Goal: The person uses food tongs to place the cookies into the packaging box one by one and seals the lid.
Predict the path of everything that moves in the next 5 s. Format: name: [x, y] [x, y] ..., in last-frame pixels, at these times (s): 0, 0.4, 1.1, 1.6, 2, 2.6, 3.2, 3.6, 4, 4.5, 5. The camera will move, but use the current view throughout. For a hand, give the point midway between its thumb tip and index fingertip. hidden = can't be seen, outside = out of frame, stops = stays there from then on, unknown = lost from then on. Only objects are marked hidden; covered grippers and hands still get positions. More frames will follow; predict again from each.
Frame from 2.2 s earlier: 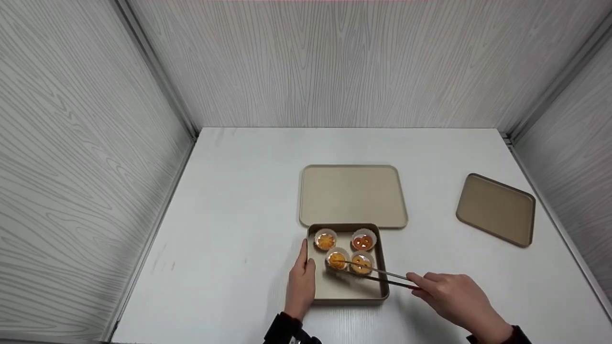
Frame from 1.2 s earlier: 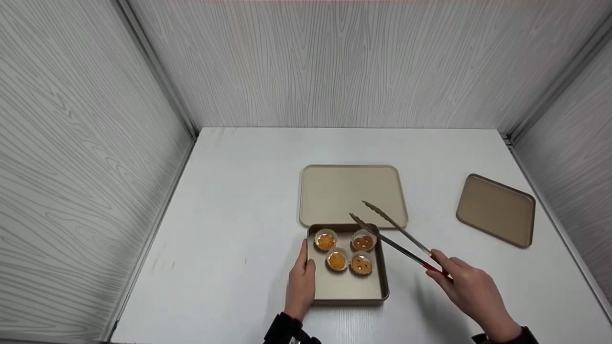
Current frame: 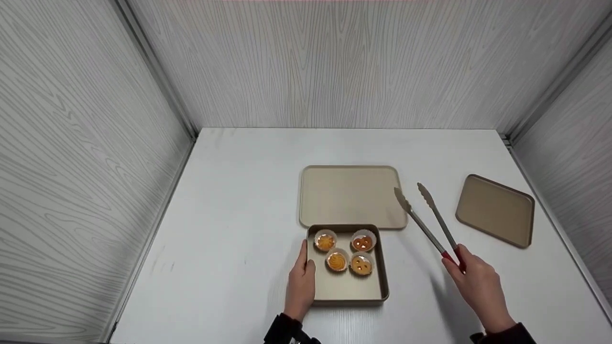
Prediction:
metal tongs with red handle: [441, 240] [446, 242] [448, 248] [448, 250] [448, 250] [446, 253] stops
right hand: [444, 252] [448, 254] [451, 259] [452, 262] [453, 262] [446, 267] [441, 272] [440, 273] [444, 258] [455, 238] [472, 235]

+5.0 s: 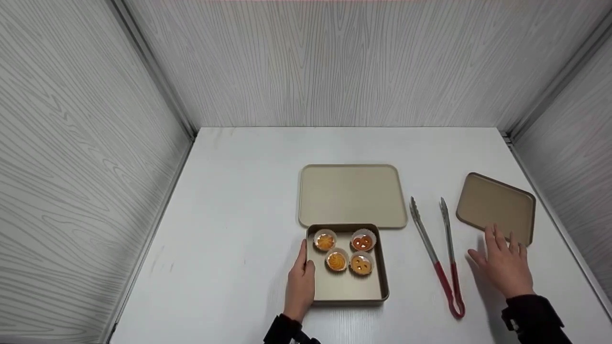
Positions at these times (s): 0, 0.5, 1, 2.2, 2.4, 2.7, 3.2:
square gold tin lid: [496, 209] [496, 209] [496, 209] [499, 227] [504, 224] [502, 221] [484, 215]
right hand: [473, 234] [476, 233] [478, 233] [494, 243] [501, 234] [505, 222] [492, 209]

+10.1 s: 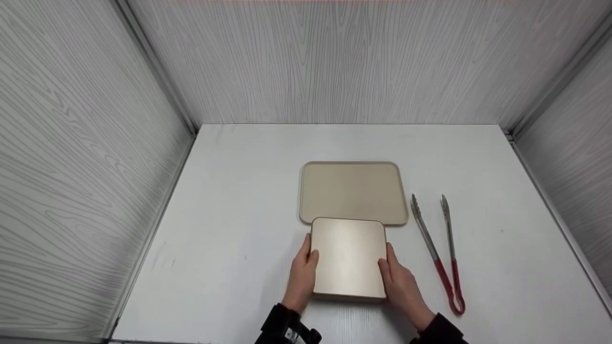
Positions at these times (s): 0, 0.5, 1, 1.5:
left hand: [308, 235] [314, 229] [333, 234] [332, 235]
right hand: [380, 247] [375, 238] [359, 242] [358, 242]

